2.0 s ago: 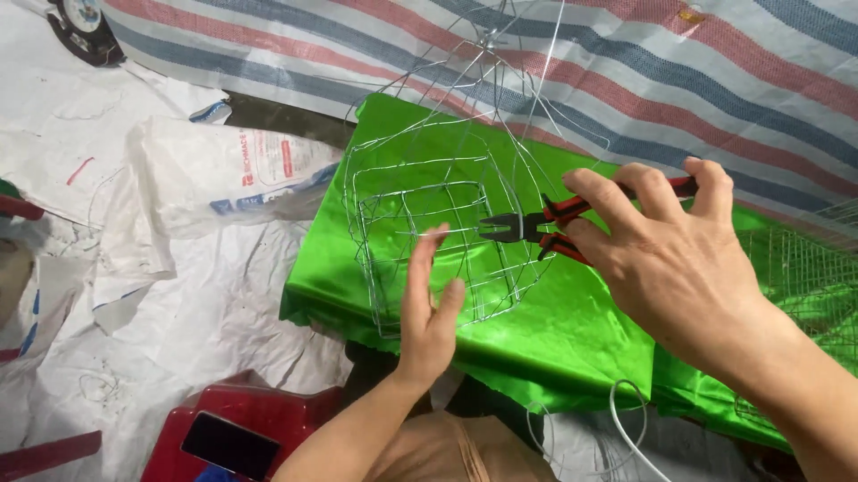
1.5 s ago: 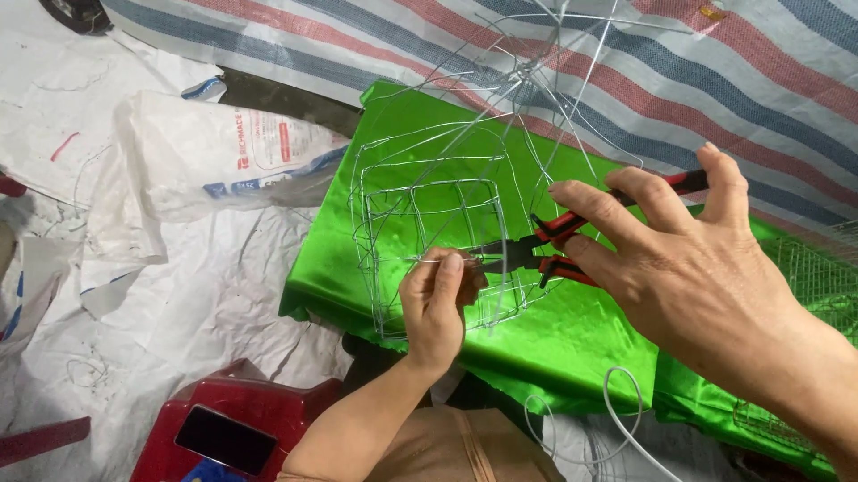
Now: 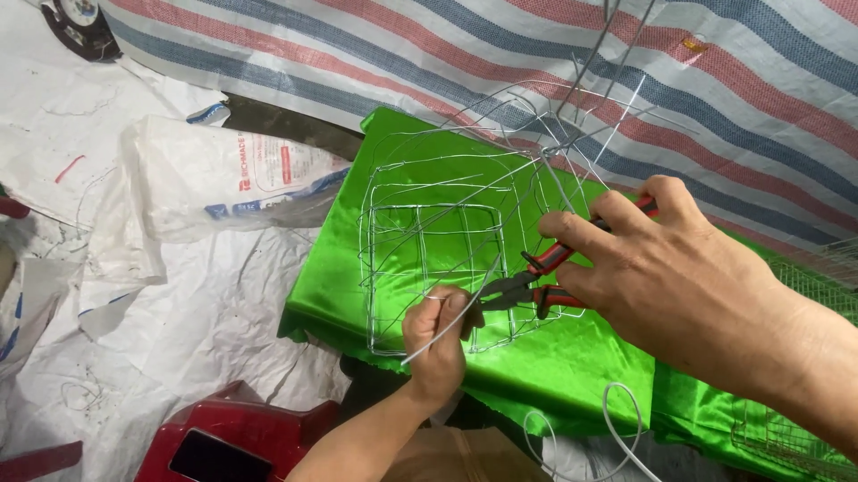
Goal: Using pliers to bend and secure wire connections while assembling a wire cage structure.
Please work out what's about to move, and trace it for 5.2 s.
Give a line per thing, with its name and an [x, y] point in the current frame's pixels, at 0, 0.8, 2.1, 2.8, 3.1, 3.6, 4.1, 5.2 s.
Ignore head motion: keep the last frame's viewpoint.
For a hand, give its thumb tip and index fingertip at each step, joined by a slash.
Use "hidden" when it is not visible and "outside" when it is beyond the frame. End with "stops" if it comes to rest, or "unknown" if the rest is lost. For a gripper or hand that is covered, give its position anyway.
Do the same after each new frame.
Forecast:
red-handled pliers: [540, 281] [532, 283] [537, 293] [513, 350] [518, 338] [485, 342] [486, 342] [496, 357]
left hand: [459, 299]/[476, 313] [453, 291]/[466, 310] [449, 288]/[466, 301] [446, 276]/[458, 282] [439, 275]/[452, 283] [429, 297]/[433, 293] [425, 297]/[437, 299] [417, 300]/[432, 293]
right hand: [567, 309]/[556, 280] [576, 299]/[556, 275] [555, 316]/[569, 298] [503, 392]/[492, 360] [513, 391]/[495, 348] [493, 397]/[472, 355] [500, 392]/[480, 361] [500, 420]/[476, 387]

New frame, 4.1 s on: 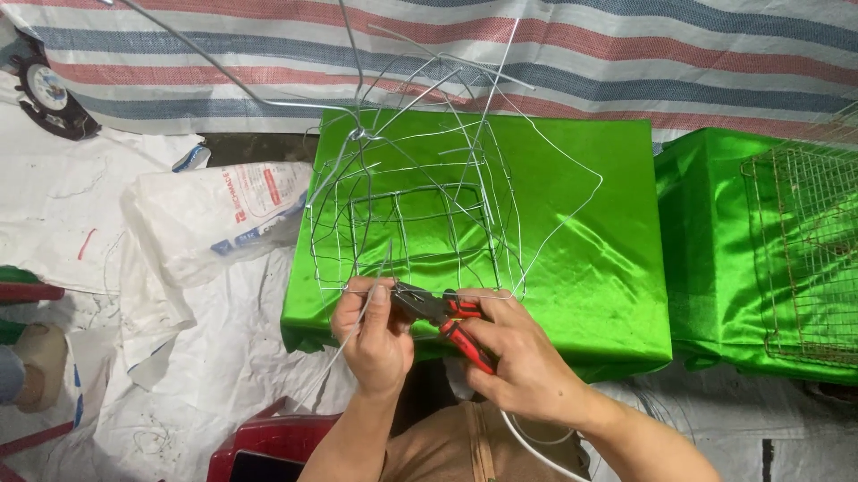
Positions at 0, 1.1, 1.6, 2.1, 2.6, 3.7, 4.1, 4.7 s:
red-handled pliers: [452, 319] [453, 337] [489, 346] [394, 332] [393, 319] [374, 333] [611, 266] [514, 380]
unfinished silver wire cage frame: [413, 208] [408, 216] [402, 226] [402, 224] [399, 222] [388, 222] [398, 229] [401, 236]
left hand: [378, 289]/[392, 288] [371, 294]/[386, 283] [372, 291]/[388, 295] [379, 291]/[394, 279] [375, 293]/[390, 282] [374, 272]/[392, 261] [369, 269]/[403, 254] [390, 267]/[409, 243]
right hand: [474, 365]/[448, 339] [475, 393]/[446, 365] [525, 336]/[533, 321] [496, 293]/[464, 255] [457, 288]/[471, 262] [492, 268]/[499, 258] [602, 285]/[613, 280] [548, 300]/[545, 295]

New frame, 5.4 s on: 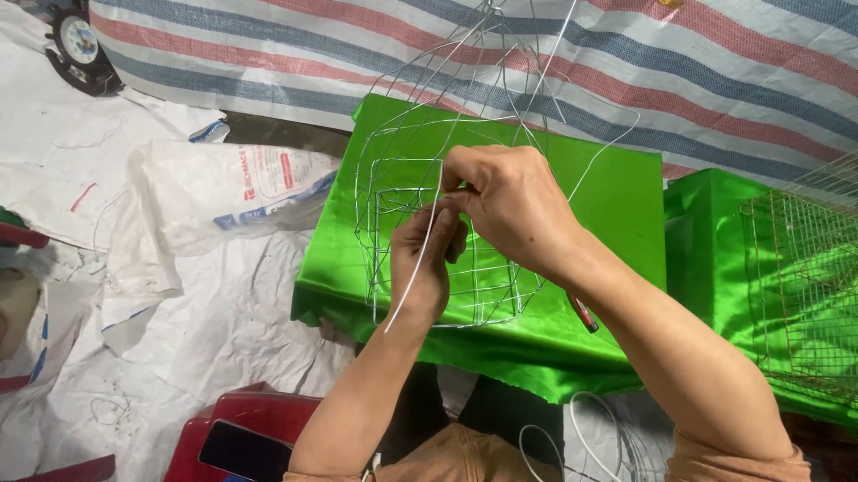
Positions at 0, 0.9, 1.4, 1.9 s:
left hand: [450, 210]/[470, 210] [442, 209]/[464, 203] [438, 216]/[455, 197] [370, 246]/[369, 222]
right hand: [444, 198]/[455, 201] [432, 159]/[433, 164] [443, 131]/[456, 156] [492, 249]/[496, 246]

